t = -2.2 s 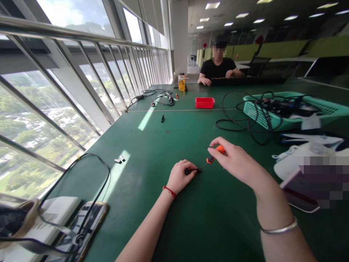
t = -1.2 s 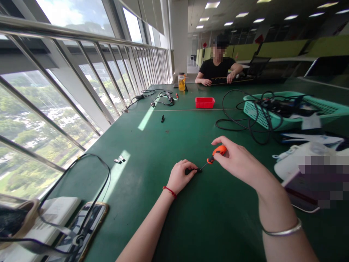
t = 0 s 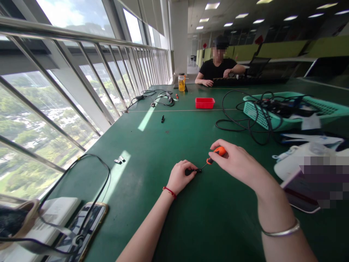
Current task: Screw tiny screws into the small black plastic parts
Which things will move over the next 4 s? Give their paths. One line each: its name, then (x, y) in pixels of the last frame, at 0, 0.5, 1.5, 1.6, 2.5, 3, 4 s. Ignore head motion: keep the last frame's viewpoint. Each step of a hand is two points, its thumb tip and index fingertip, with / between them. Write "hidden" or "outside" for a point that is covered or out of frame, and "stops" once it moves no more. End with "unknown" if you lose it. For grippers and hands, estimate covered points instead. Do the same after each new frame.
orange and black screwdriver: (212, 158) (212, 159) (206, 160) (206, 160) (205, 160) (204, 159) (202, 161)
right hand: (211, 153)/(212, 154) (211, 151)/(213, 159) (204, 152)/(207, 162) (206, 153)/(205, 157) (205, 151)/(205, 155) (204, 157)/(204, 153) (196, 152)/(202, 161)

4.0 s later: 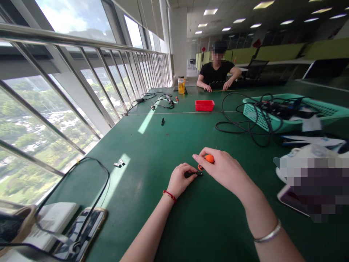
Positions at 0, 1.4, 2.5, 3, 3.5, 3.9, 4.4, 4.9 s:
orange and black screwdriver: (203, 164) (203, 161) (200, 159) (209, 174) (211, 177) (212, 177) (212, 177) (215, 173)
right hand: (196, 156)/(203, 164) (193, 157)/(201, 160) (195, 161)/(190, 154) (202, 169)/(195, 167) (201, 173)/(198, 173) (203, 174)/(200, 173) (203, 175)/(199, 174) (206, 170)/(205, 169)

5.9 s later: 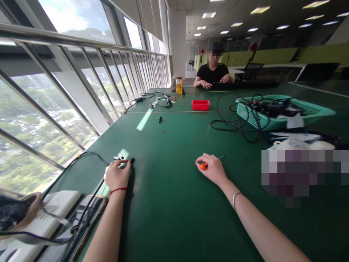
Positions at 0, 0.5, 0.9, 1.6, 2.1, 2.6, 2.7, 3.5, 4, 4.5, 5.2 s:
orange and black screwdriver: (206, 165) (205, 166) (205, 166) (205, 166) (205, 166) (205, 166) (205, 166) (217, 160) (201, 167) (202, 166) (208, 160)
small black plastic part: (130, 162) (130, 162) (130, 162) (130, 162) (129, 161) (129, 162) (129, 162) (189, 164) (191, 170) stops
left hand: (129, 162)/(127, 162) (130, 161)/(129, 162) (132, 161)/(129, 161) (132, 160)/(130, 160) (131, 159)/(130, 161) (131, 159)/(130, 161) (132, 160)/(130, 161) (191, 164)/(192, 164) (189, 170)/(193, 170) (190, 170)/(193, 170) (192, 169)/(194, 168)

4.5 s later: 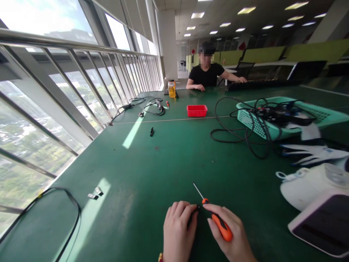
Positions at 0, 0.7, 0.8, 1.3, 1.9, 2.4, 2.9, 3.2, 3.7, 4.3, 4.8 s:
orange and black screwdriver: (210, 209) (217, 197) (217, 196) (226, 208) (232, 218) (228, 218) (228, 219) (234, 224) (226, 228) (230, 227) (235, 223)
small black plastic part: (196, 210) (193, 206) (192, 207) (193, 211) (194, 213) (193, 211) (194, 212) (194, 213) (191, 217) (192, 218) (196, 218)
left hand: (193, 210)/(198, 209) (196, 207)/(198, 205) (196, 207)/(199, 205) (197, 211)/(200, 210) (197, 212)/(199, 211) (198, 213)/(201, 210) (198, 212)/(201, 209) (197, 215)/(201, 211) (195, 217)/(198, 215) (195, 217)/(199, 215) (199, 221)/(202, 216)
right hand: (210, 217)/(205, 208) (214, 205)/(212, 195) (215, 203)/(213, 195) (228, 212)/(221, 204) (235, 226)/(228, 217) (229, 225)/(224, 217) (229, 225)/(224, 218) (232, 227)/(230, 223) (230, 234)/(225, 229) (229, 233)/(227, 229) (234, 224)/(237, 221)

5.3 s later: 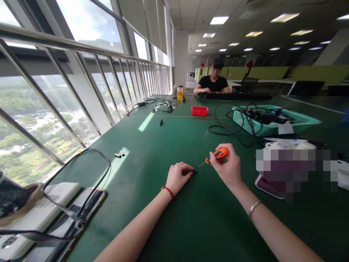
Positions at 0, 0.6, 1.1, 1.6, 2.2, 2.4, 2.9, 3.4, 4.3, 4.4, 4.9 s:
orange and black screwdriver: (212, 158) (210, 161) (210, 162) (210, 163) (209, 164) (207, 160) (204, 156) stops
right hand: (210, 154)/(217, 153) (208, 156)/(215, 156) (209, 156)/(217, 156) (208, 156)/(215, 156) (208, 153)/(213, 159) (208, 153)/(209, 150) (203, 147)/(204, 145) (206, 148)/(206, 147) (203, 144)/(207, 152) (204, 143)/(208, 152) (205, 147)/(205, 147)

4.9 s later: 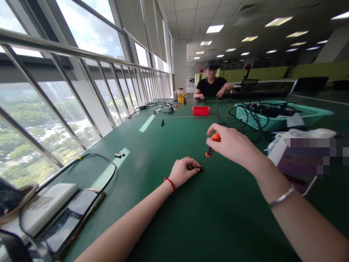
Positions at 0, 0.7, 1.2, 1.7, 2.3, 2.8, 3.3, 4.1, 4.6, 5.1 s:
right hand: (209, 139)/(209, 140) (204, 137)/(208, 143) (204, 139)/(206, 139) (203, 140)/(206, 137) (200, 136)/(208, 142) (204, 137)/(208, 141) (202, 142)/(205, 139) (201, 141)/(205, 139) (199, 139)/(204, 141) (199, 138)/(205, 143)

